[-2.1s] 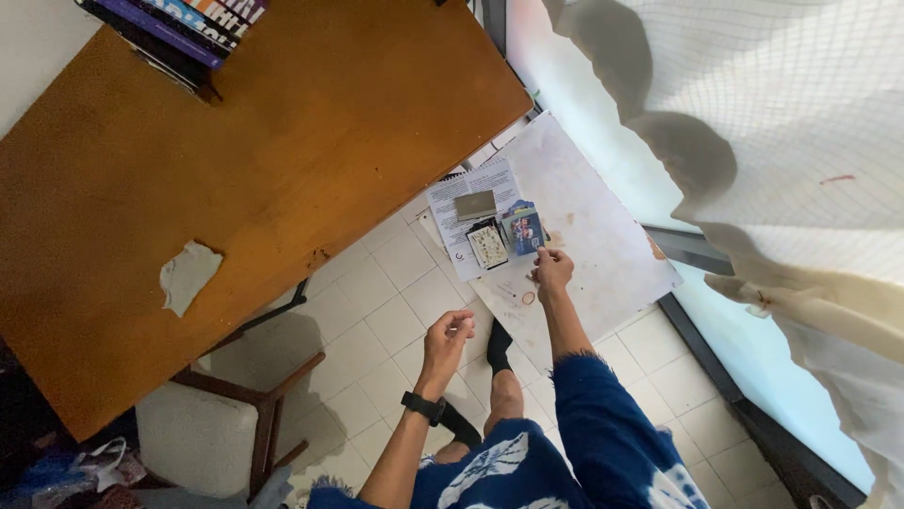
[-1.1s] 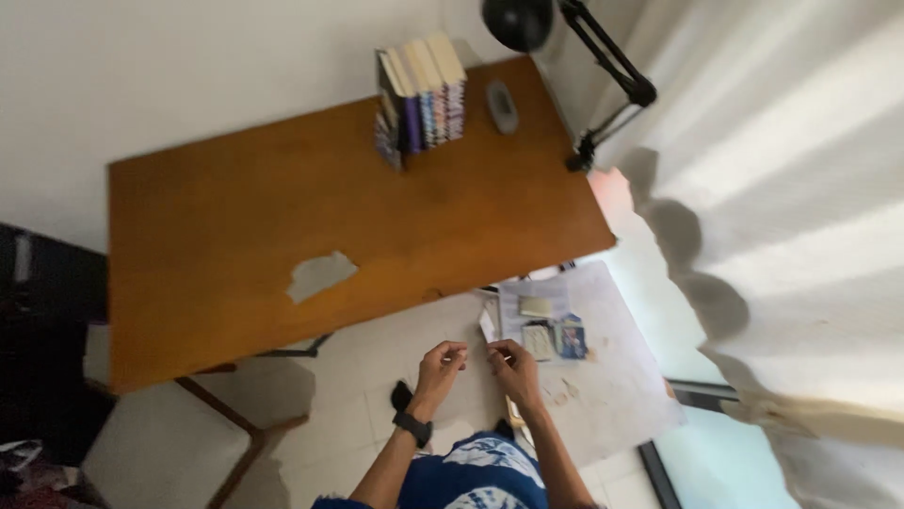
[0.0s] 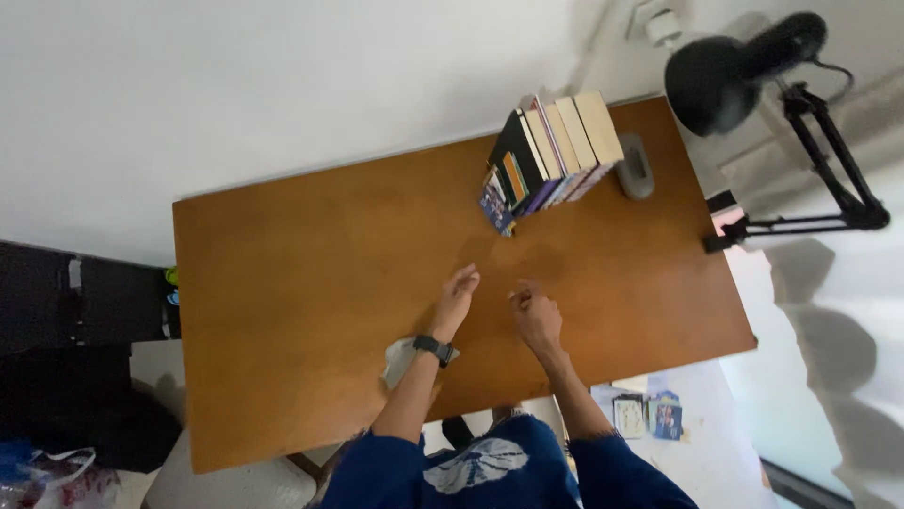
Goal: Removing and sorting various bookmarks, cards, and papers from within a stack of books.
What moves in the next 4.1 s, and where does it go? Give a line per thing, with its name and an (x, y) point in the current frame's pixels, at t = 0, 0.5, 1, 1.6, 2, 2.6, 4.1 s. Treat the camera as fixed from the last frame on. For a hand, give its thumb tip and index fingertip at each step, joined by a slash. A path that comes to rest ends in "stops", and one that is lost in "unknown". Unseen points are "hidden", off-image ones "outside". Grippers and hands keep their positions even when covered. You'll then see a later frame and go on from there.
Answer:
blue photo card: (494, 209) (493, 212) (498, 221) (513, 248) (517, 324) (548, 485) (651, 391)
left hand: (476, 275)/(476, 263) (485, 211)/(484, 212) (482, 209)/(482, 211) (489, 223)/(489, 218) (503, 329)/(503, 335) (537, 493)/(536, 497) (650, 466)/(646, 462)
right hand: (514, 297)/(519, 284) (504, 243)/(515, 233) (500, 237)/(513, 237) (521, 255)/(528, 247) (532, 331)/(533, 326) outside (672, 413)/(668, 414)

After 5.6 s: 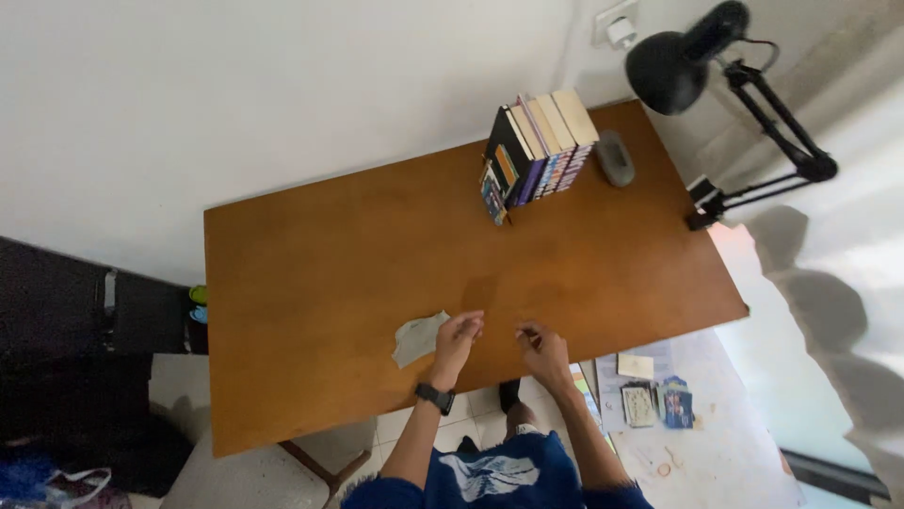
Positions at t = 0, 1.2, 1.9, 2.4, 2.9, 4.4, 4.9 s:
dark blue card with pink lettering: (493, 199) (497, 218) (501, 219) (519, 252) (537, 360) (685, 378) (689, 398)
left hand: (477, 320)/(481, 315) (487, 206)/(484, 214) (486, 213)/(485, 221) (505, 257)/(505, 254) (525, 371)/(526, 377) (695, 432)/(688, 426) (700, 448)/(695, 441)
right hand: (519, 333)/(518, 327) (502, 225)/(512, 225) (515, 221)/(517, 220) (530, 245)/(537, 251) (551, 392)/(549, 394) (705, 397)/(703, 400) (708, 401)/(704, 398)

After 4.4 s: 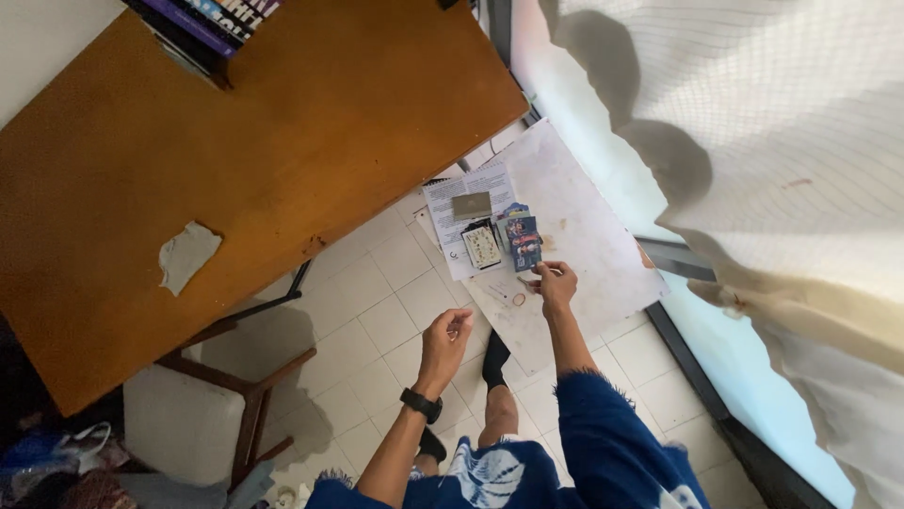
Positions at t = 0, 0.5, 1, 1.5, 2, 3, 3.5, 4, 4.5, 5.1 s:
dark blue card with pink lettering: (524, 243) (531, 277) stops
turquoise card with colorful pattern: (211, 94) (211, 94) (211, 94) (211, 94) (211, 94) (232, 115) (228, 120) (225, 130) (209, 199) (285, 342)
left hand: (469, 321)/(469, 314) (478, 336)/(479, 327) (387, 386)/(392, 372) (230, 387)/(241, 373) (175, 266)/(192, 255) (196, 116)/(230, 117) (168, 103)/(200, 109) (210, 138)/(234, 139) (177, 204)/(187, 199) (233, 360)/(244, 351)
right hand: (539, 262)/(540, 265) (548, 263)/(549, 260) (436, 370)/(435, 362) (274, 373)/(278, 362) (250, 277)/(252, 267) (268, 135)/(274, 129) (255, 143)/(268, 134) (235, 148)/(243, 145) (204, 203)/(219, 205) (292, 362)/(302, 355)

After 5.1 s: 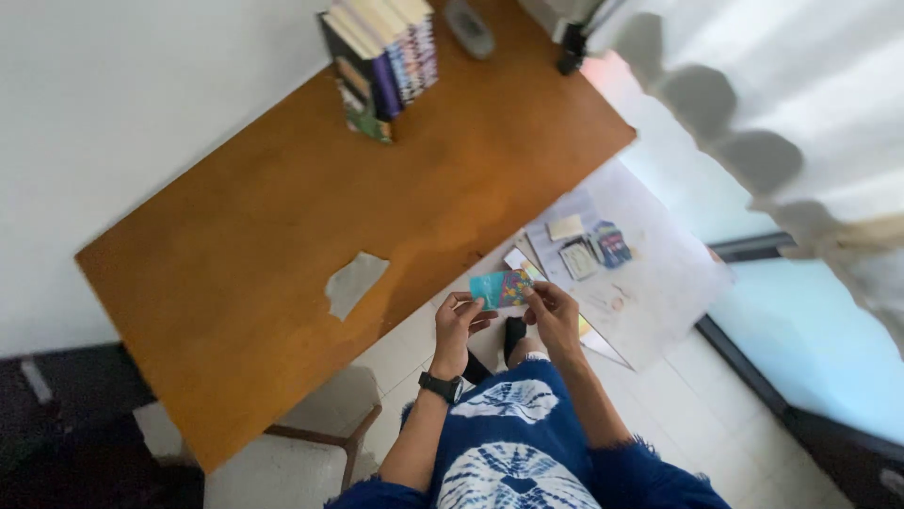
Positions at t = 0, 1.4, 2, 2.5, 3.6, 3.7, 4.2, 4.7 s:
turquoise card with colorful pattern: (500, 288) (609, 221) (625, 239) stops
green card with pink corner: (367, 124) (367, 124) (367, 124) (367, 124) (372, 117) (373, 118) (384, 123) (400, 164)
left hand: (478, 298)/(475, 297) (601, 282)/(597, 282) (595, 306)/(592, 303) (465, 329)/(468, 324) (382, 115)/(378, 124) (384, 118)/(386, 128) (381, 129)/(377, 134) (394, 178)/(391, 172)
right hand: (527, 291)/(524, 290) (623, 228)/(621, 225) (627, 283)/(622, 279) (508, 289)/(504, 281) (410, 141)/(426, 138) (409, 141)/(419, 136) (402, 120)/(408, 123) (426, 164)/(427, 167)

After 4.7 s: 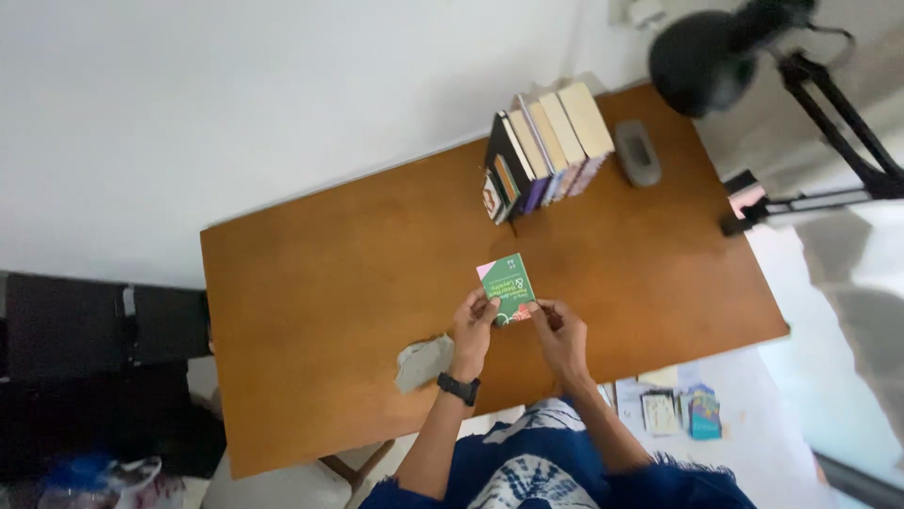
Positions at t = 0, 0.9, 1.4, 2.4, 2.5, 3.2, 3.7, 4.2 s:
green card with pink corner: (507, 288) outside (718, 471) (708, 408) stops
left hand: (496, 300)/(496, 289) outside/(577, 508) (630, 486)/(623, 468) (670, 483)/(666, 472) (665, 491)/(663, 481) (488, 461)/(494, 451) (467, 376)/(474, 364) (496, 239)/(494, 234)
right hand: (534, 306)/(533, 306) outside (734, 496)/(729, 490) (707, 428)/(707, 419) (705, 443)/(702, 434) (531, 472)/(531, 457) (508, 398)/(509, 388) (530, 270)/(528, 267)

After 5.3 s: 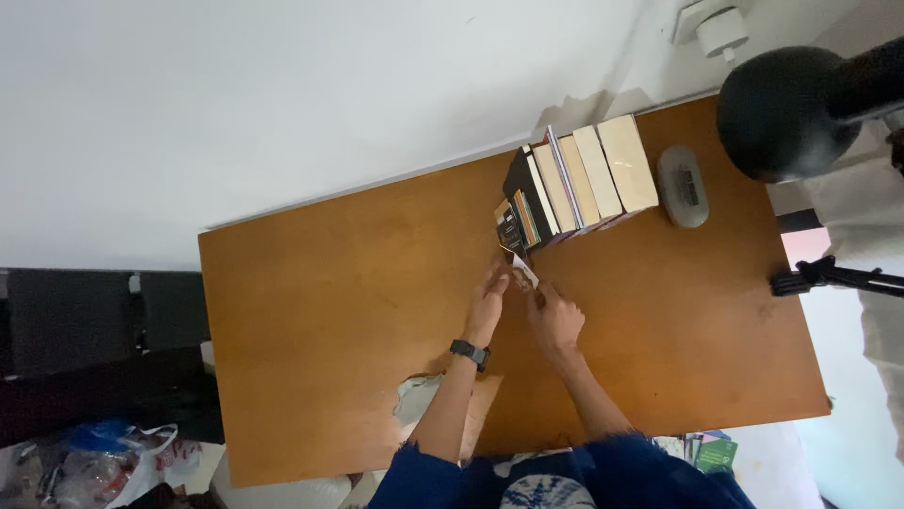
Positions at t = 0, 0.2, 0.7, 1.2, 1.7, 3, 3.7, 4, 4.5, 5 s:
white card with cartoon fox: (524, 273) (522, 302) (504, 432) outside outside (715, 477) (715, 477) (715, 477) hidden hidden
black card with white lettering: (507, 228) (507, 228) (507, 228) (507, 228) (507, 228) (507, 228) (507, 228) (507, 228) (507, 228) (525, 259)
left hand: (504, 276)/(501, 265) (502, 300)/(504, 287) (489, 440)/(492, 432) outside outside outside (447, 481)/(453, 473) (460, 407)/(469, 402) (504, 262)/(503, 252) (502, 252)/(503, 246)
right hand: (535, 291)/(540, 293) (530, 316)/(538, 318) (520, 464)/(522, 453) outside outside outside outside (507, 451)/(519, 457) (537, 305)/(544, 293) (521, 272)/(537, 263)

